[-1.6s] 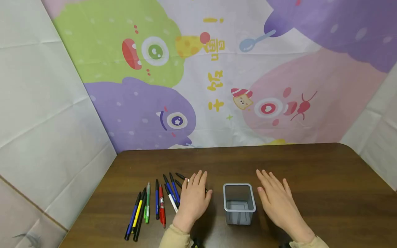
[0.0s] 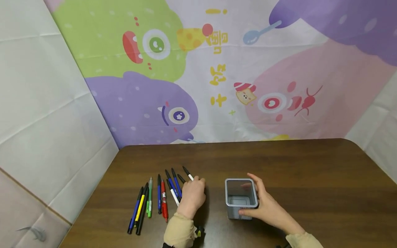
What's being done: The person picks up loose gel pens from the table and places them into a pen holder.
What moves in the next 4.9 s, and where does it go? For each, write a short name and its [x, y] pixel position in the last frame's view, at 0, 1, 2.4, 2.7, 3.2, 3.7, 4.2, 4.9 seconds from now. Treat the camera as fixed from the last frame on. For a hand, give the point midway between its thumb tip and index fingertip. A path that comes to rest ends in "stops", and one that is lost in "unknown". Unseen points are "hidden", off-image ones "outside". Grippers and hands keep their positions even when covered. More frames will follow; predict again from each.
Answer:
white gel pen with black tip: [192, 178] [197, 177] [206, 168] [209, 166] [218, 176] [227, 185] [232, 190] [233, 192]
left hand: [200, 187] [208, 176] [199, 159] [196, 158] [206, 161] [218, 166] [227, 168] [227, 171]

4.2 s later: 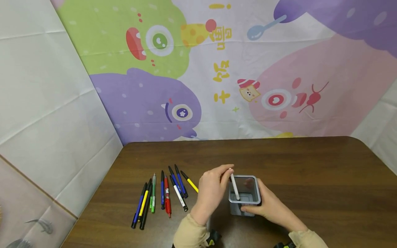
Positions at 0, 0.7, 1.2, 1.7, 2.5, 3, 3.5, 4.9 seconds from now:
left hand: [230, 165] [230, 168] [230, 168] [231, 169] [224, 166] [209, 182] [202, 191] [202, 191]

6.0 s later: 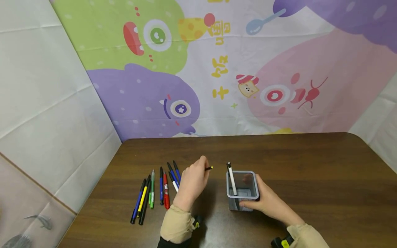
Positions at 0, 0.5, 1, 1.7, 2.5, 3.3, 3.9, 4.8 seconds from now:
yellow gel pen with black tip: [198, 171] [204, 166] [207, 160] [212, 166] [220, 166] [231, 172] [231, 176] [231, 181]
left hand: [206, 167] [205, 160] [208, 156] [208, 154] [210, 155] [220, 159] [223, 160] [223, 162]

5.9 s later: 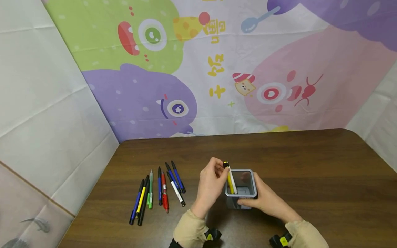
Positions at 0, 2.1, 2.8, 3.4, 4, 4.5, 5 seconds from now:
blue gel pen with black tip: [179, 177] [179, 177] [179, 177] [178, 169] [177, 168] [184, 168] [185, 165]
left hand: [223, 165] [187, 167] [180, 179] [180, 178] [178, 175] [178, 173] [177, 171]

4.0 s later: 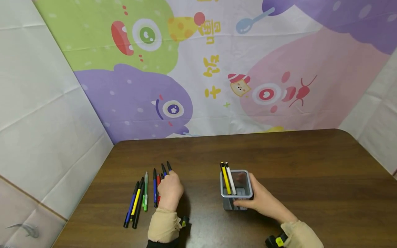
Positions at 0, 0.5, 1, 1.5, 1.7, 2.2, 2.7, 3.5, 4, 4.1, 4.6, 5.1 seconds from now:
blue gel pen with black tip: [171, 172] [178, 171] [180, 169] [181, 167] [184, 165] [188, 168] [190, 174] [198, 169] [201, 166] [201, 164] [209, 167] [217, 176]
left hand: [174, 177] [174, 175] [172, 172] [173, 165] [175, 163] [181, 159] [185, 157] [192, 153] [191, 150] [191, 150] [198, 153] [210, 159]

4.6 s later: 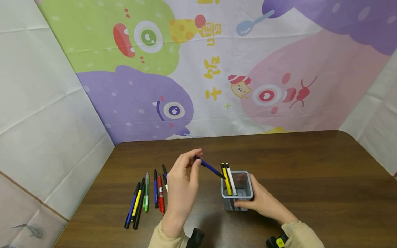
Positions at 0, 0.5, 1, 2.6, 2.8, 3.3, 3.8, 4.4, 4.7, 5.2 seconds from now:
blue gel pen with black tip: [210, 167] [217, 177] [221, 184] [226, 184] stops
left hand: [199, 153] [210, 159] [216, 166] unknown

